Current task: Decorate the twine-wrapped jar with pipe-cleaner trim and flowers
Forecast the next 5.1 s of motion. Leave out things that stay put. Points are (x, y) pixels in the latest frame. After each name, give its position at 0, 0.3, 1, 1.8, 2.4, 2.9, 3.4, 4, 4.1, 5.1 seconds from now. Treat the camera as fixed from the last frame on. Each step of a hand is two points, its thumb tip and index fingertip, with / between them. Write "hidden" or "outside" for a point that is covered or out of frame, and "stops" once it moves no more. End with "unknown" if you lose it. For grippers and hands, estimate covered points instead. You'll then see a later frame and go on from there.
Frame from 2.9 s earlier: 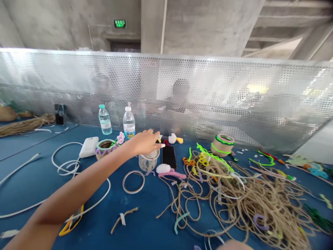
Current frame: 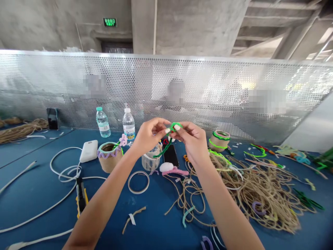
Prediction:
green pipe-cleaner flower: (174, 129) (170, 129) (175, 134) (170, 132) (166, 132) (169, 129) (168, 129) (89, 112) (89, 116) (105, 142)
left hand: (169, 131)/(170, 125) (170, 128)/(172, 124) (178, 130)/(174, 130) (175, 131)/(171, 131) (171, 128)/(165, 130) (171, 125)/(170, 126) (173, 128)/(172, 126) (87, 108)/(84, 103) (88, 111)/(85, 108) (105, 139)/(106, 131)
right hand: (174, 127)/(175, 127) (171, 129)/(170, 129) (176, 132)/(171, 128) (175, 130)/(174, 126) (171, 132)/(169, 132) (174, 133)/(171, 126) (173, 133)/(170, 129) (197, 123)/(194, 120) (202, 121)/(199, 118) (184, 136)/(181, 136)

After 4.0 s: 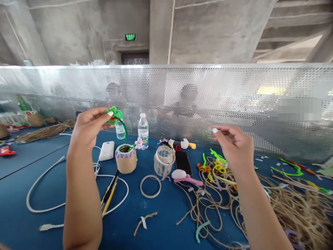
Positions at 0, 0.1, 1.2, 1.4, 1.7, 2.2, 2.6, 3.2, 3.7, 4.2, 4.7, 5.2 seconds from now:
green pipe-cleaner flower: (116, 117) (115, 120) (124, 144) (123, 143) (129, 146) (141, 142) (148, 141) (145, 142) stops
red pipe-cleaner loop: (178, 148) (178, 148) (178, 148) (178, 148) (180, 146) (207, 143) (221, 157) (228, 156) (229, 155) (177, 144) (191, 134) (302, 160)
twine-wrapped jar with purple trim: (126, 160) (126, 160) (126, 160) (126, 160) (129, 159) (142, 155) (147, 160) (153, 159) stops
curled piece of twine: (165, 153) (165, 153) (165, 153) (165, 153) (165, 153) (165, 153) (165, 153) hidden hidden hidden (176, 144) (287, 179)
left hand: (116, 113)/(113, 110) (115, 116)/(113, 114) (125, 140)/(125, 134) (128, 150)/(131, 139) (131, 156)/(138, 135) (144, 151)/(145, 132) (155, 153)/(153, 132) (168, 168)/(170, 140) (172, 166)/(169, 141) (170, 167)/(168, 143) (170, 167)/(168, 142) (171, 165)/(176, 143)
right hand: (216, 132)/(213, 128) (222, 130)/(218, 127) (199, 144)/(197, 143) (181, 150)/(181, 149) (177, 150)/(179, 148) (205, 145)/(202, 145) (216, 157)/(212, 157) (223, 155)/(219, 155) (224, 154)/(218, 154) (171, 151)/(167, 144) (185, 138)/(184, 132) (281, 156)/(279, 161)

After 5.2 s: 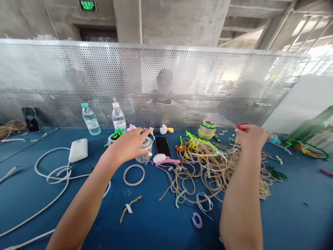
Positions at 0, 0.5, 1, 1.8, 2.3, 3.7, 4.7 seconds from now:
red pipe-cleaner loop: (243, 127) (208, 111) (184, 112) (177, 114) (178, 111) (169, 124) (163, 122)
thin white tape roll: (134, 175) (142, 173) (184, 137) (183, 136) (181, 135) (161, 143) (157, 133)
left hand: (148, 151)/(151, 129) (140, 180)/(139, 183) (177, 154)/(179, 136) (177, 140)/(176, 135) (168, 135)/(169, 137) (162, 131)/(161, 123) (154, 127)/(154, 125)
right hand: (232, 127)/(230, 131) (206, 119)/(205, 114) (192, 123)/(183, 119) (188, 120)/(173, 121) (185, 119)/(173, 117) (161, 141)/(155, 133) (162, 129)/(164, 123)

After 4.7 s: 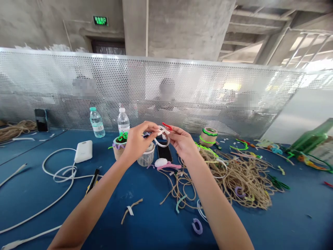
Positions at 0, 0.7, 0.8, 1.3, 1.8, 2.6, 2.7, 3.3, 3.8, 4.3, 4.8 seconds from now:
red pipe-cleaner loop: (167, 127) (160, 132) (160, 133) (165, 128) (168, 125) (181, 133) (184, 129) (183, 124) (176, 126) (175, 126) (175, 121)
thin white tape roll: (162, 137) (157, 146) (156, 147) (166, 142) (170, 136) (183, 141) (186, 139) (175, 147) stops
left hand: (158, 132)/(159, 130) (155, 128)/(154, 125) (156, 129)/(156, 125) (159, 133)/(164, 133) (163, 136)/(172, 141) (160, 128)/(153, 119) (162, 129)/(155, 120) (173, 121)/(168, 110) (174, 129)/(174, 113) (173, 127)/(173, 111) (171, 123)/(171, 111)
right hand: (166, 134)/(168, 128) (158, 137)/(159, 134) (157, 137)/(157, 134) (164, 137)/(166, 132) (168, 135)/(167, 129) (183, 129)/(183, 133) (184, 129)/(185, 133) (186, 128)/(183, 125) (180, 128)/(172, 127) (178, 128)/(173, 124) (180, 127)/(175, 120)

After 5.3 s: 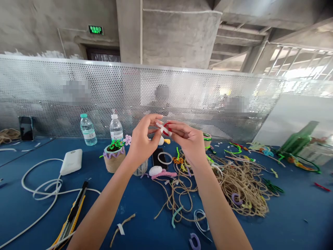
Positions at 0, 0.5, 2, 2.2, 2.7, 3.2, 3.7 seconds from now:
red pipe-cleaner loop: (168, 128) (167, 129) (175, 132) (176, 133) (168, 130) (162, 125) (163, 129)
left hand: (160, 131)/(163, 119) (162, 130)/(161, 118) (162, 135)/(170, 141) (165, 140)/(173, 151) (162, 129)/(161, 122) (158, 126)/(157, 126) (162, 129)/(161, 135)
right hand: (170, 134)/(168, 127) (171, 134)/(171, 118) (173, 134)/(172, 127) (173, 134)/(173, 129) (171, 128)/(167, 122) (166, 134)/(165, 127) (169, 140)/(168, 140)

